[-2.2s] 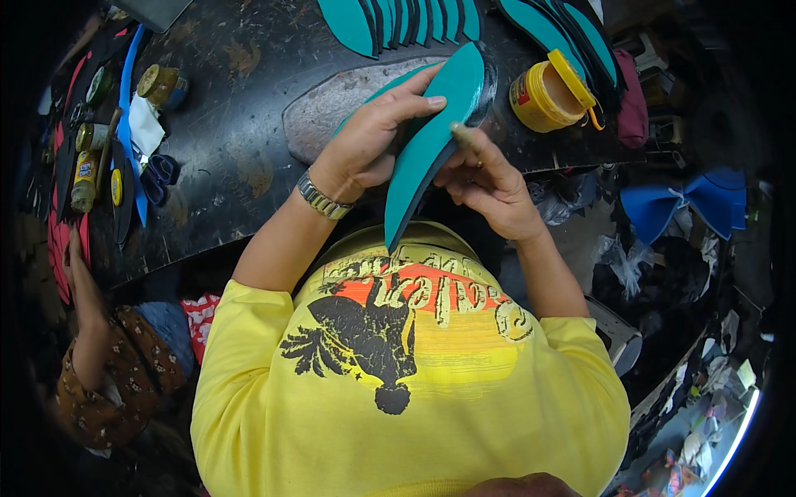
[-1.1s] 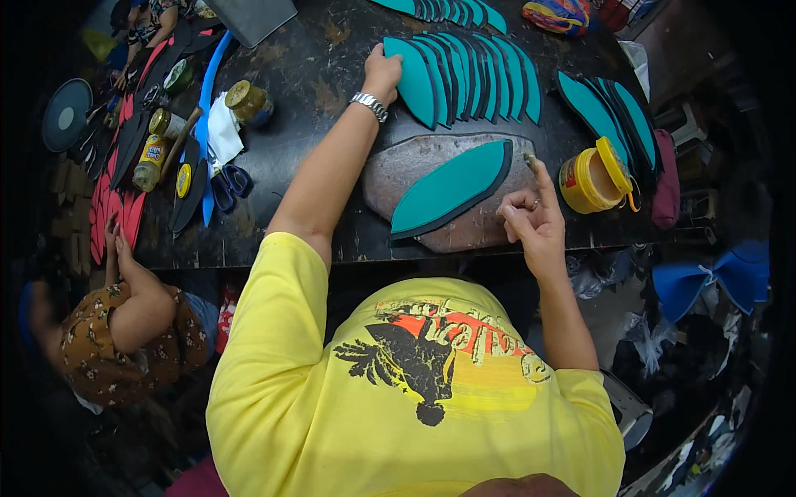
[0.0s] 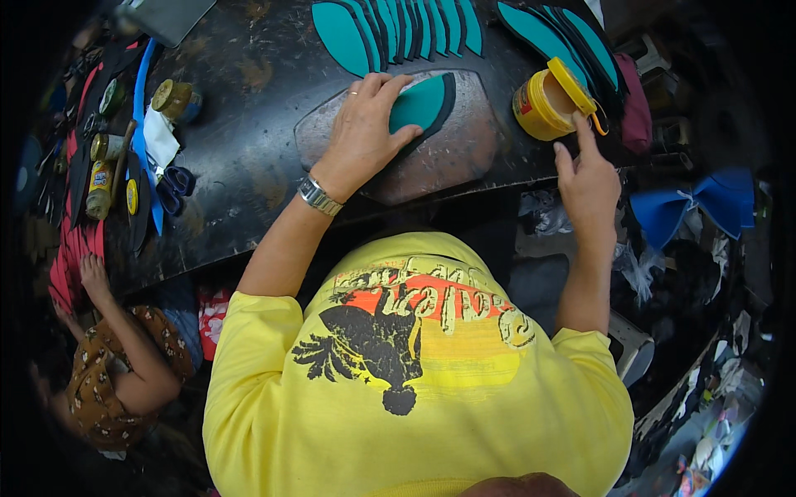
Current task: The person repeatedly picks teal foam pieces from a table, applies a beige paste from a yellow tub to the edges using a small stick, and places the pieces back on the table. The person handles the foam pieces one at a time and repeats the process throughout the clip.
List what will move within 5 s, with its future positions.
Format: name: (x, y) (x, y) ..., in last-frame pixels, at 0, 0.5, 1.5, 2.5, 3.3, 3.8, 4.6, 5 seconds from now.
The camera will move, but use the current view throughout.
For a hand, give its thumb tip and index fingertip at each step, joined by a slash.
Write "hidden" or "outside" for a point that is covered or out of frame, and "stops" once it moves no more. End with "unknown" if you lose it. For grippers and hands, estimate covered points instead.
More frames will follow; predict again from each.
teal foam piece with black edge: (404, 119) (404, 123) (429, 158) (417, 151) (442, 169) (434, 174) (430, 165) (322, 58)
left hand: (417, 128)/(408, 84) (412, 127)/(406, 80) (440, 137)/(456, 88) (430, 127)/(437, 100) (454, 139)/(463, 102) (444, 135)/(463, 103) (441, 135)/(455, 96) (310, 26)/(304, 17)
right hand: (559, 148)/(574, 122) (530, 154)/(535, 108) (498, 126)/(480, 71) (539, 127)/(552, 89) (537, 162)/(527, 119) (479, 160)/(499, 89) (469, 156)/(464, 92) (437, 140)/(451, 81)

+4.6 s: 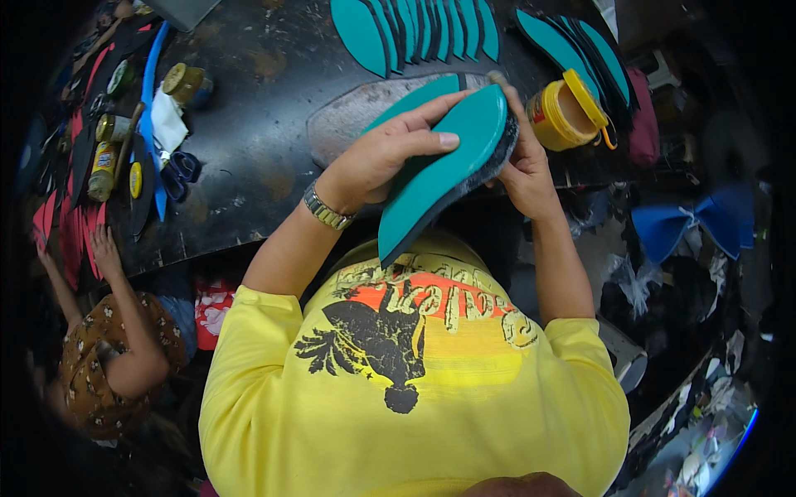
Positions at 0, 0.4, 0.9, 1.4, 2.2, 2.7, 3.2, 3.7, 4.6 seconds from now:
teal foam piece with black edge: (446, 168) (335, 51) (355, 39) (365, 40) stops
teal foam piece with black edge: (410, 106) (410, 106) (410, 106) (431, 115) (471, 163) (473, 186) (453, 172) (474, 178) (464, 179)
left hand: (457, 138)/(471, 100) (328, 19)/(322, 10) (342, 20)/(318, 2) (438, 128)/(424, 82) (476, 139)/(482, 112) (480, 153)/(495, 119) (466, 119)/(478, 100) (475, 146)/(490, 108) (471, 148)/(481, 110)
right hand: (480, 161)/(480, 97) (450, 142)/(467, 85) (447, 146)/(461, 91) (548, 150)/(555, 122) (572, 174)/(572, 141) (514, 157)/(523, 100) (482, 191)/(465, 156) (494, 158)/(476, 118) (563, 177)/(562, 141)

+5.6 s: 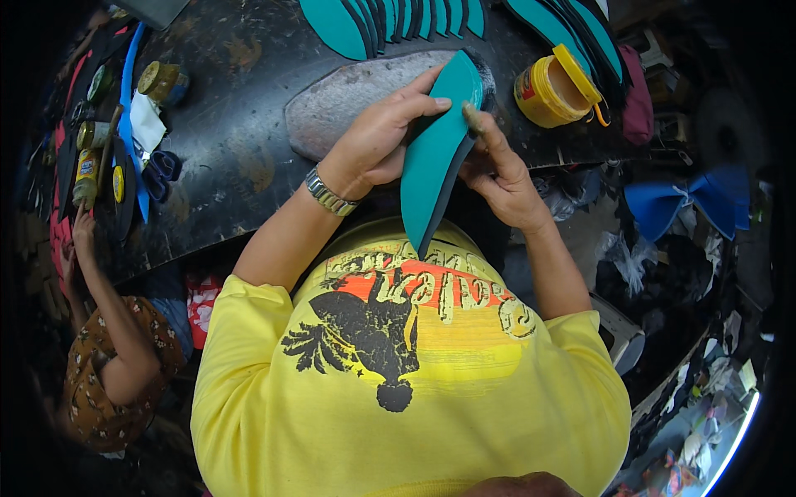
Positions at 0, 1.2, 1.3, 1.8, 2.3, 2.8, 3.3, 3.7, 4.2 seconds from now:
teal foam piece with black edge: (440, 149) (339, 33) (334, 34) (323, 26) stops
bunch of teal foam pieces: hidden (599, 39) (599, 39) (599, 39) (593, 33) (586, 31) (585, 30) (579, 25) (459, 1)
left hand: (442, 97)/(458, 67) (315, 11)/outside (310, 10)/outside (455, 38)/(461, 22) (469, 75)/(478, 65) (466, 91)/(477, 78) (464, 106)/(476, 95) (462, 112)/(474, 100) (358, 22)/(444, 49)
right hand: (464, 173)/(468, 108) (455, 132)/(479, 78) (470, 138)/(498, 81) (598, 58)/(631, 34) (589, 57)/(592, 12) (590, 50)/(589, 9) (589, 43)/(595, 4) (589, 44)/outside (547, 41)/outside

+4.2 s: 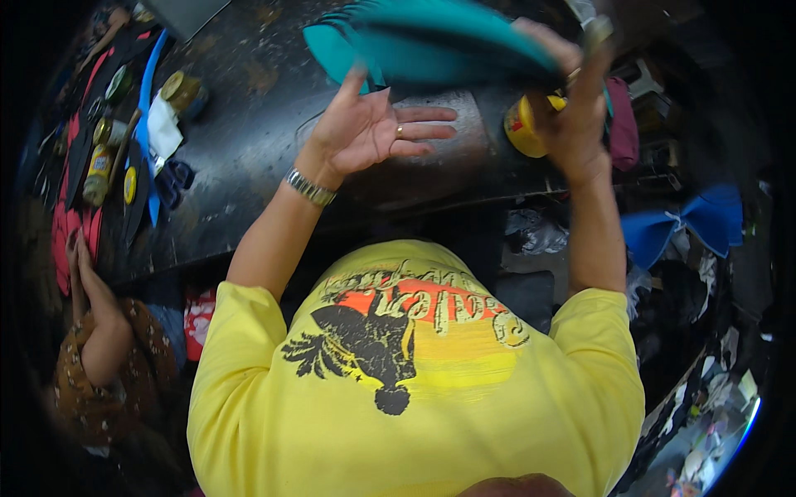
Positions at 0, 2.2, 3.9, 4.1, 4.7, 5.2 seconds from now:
bunch of teal foam pieces: (454, 43) (404, 120) stops
teal foam piece with black edge: hidden (438, 118) (429, 109) (422, 104) (299, 47) outside
left hand: (368, 58)/(442, 85) (437, 133)/(448, 114) (429, 120)/(443, 111) (422, 115)/(435, 111) (297, 51)/(300, 48) outside
right hand: (533, 76)/(565, 21) (486, 161)/(470, 119) (467, 169)/(456, 123) (451, 195)/(422, 157) (475, 124)/(493, 85) (468, 134)/(492, 95)

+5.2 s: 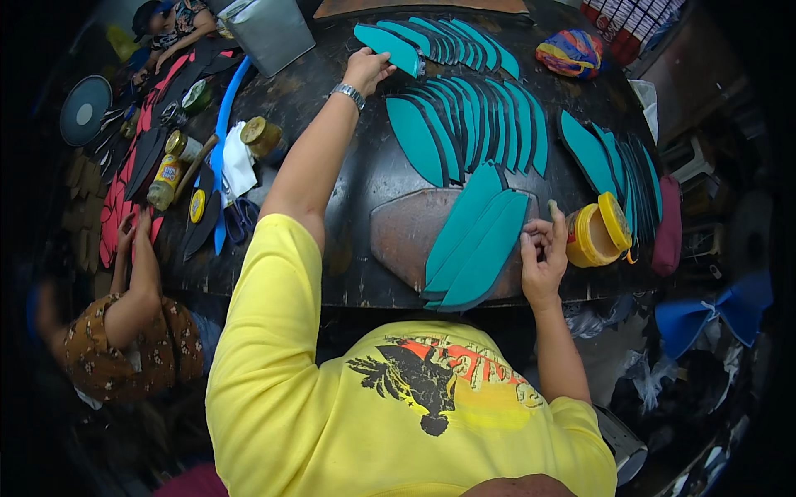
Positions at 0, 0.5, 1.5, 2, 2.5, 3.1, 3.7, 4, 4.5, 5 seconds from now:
teal foam piece with black edge: (486, 251) (486, 251) (495, 251) (497, 247) (501, 248) (507, 246) (505, 226) (504, 230) (496, 222) (481, 208)
left hand: (390, 50)/(388, 48) (401, 50)/(372, 39) (495, 277)/(499, 212) (486, 271)/(490, 224) (489, 262)/(492, 228) (496, 256)/(504, 222) (499, 220)/(502, 202) (500, 220)/(509, 201) (493, 227)/(508, 208) (483, 211)/(489, 199)
right hand: (525, 236)/(552, 202) (524, 246)/(552, 209) (592, 265)/(609, 245) (581, 286)/(601, 267) (564, 278)/(590, 239) (553, 271)/(592, 235) (531, 276)/(519, 242) (542, 268)/(535, 241) (518, 280)/(512, 247) (546, 296)/(546, 270)

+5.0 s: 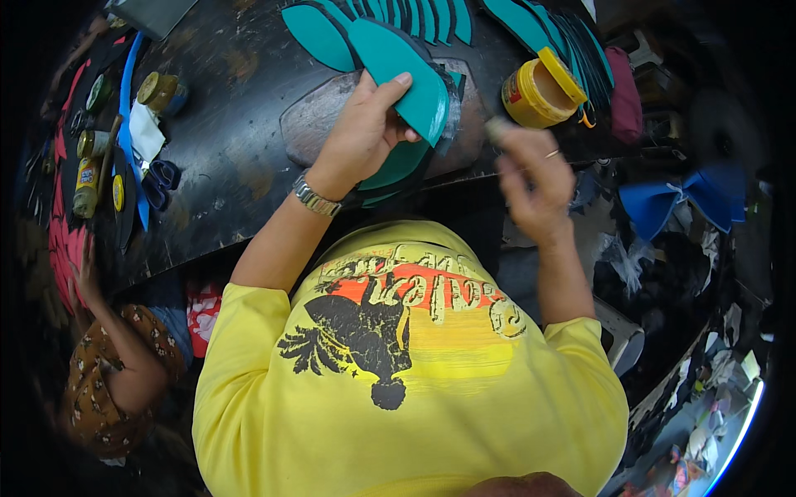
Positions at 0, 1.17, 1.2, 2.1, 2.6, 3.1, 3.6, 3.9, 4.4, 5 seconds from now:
teal foam piece with black edge: (403, 78) (442, 89) (442, 89) (442, 85) (453, 97) (438, 88) (446, 95) (382, 25) outside hidden
left hand: (405, 78)/(410, 68) (448, 122)/(459, 98) (450, 124)/(461, 99) (439, 114)/(450, 104) (448, 127)/(460, 106) (439, 114)/(450, 103) (440, 113)/(453, 95) (361, 55)/(376, 38) outside (396, 43)/(386, 16)
right hand: (503, 159)/(495, 125) (559, 154)/(549, 117) (562, 156)/(547, 120) (463, 188)/(431, 170) (500, 140)/(481, 104) (479, 170)/(449, 137) (476, 163)/(464, 127) (461, 125)/(470, 73) (448, 137)/(467, 91) (458, 126)/(472, 85)

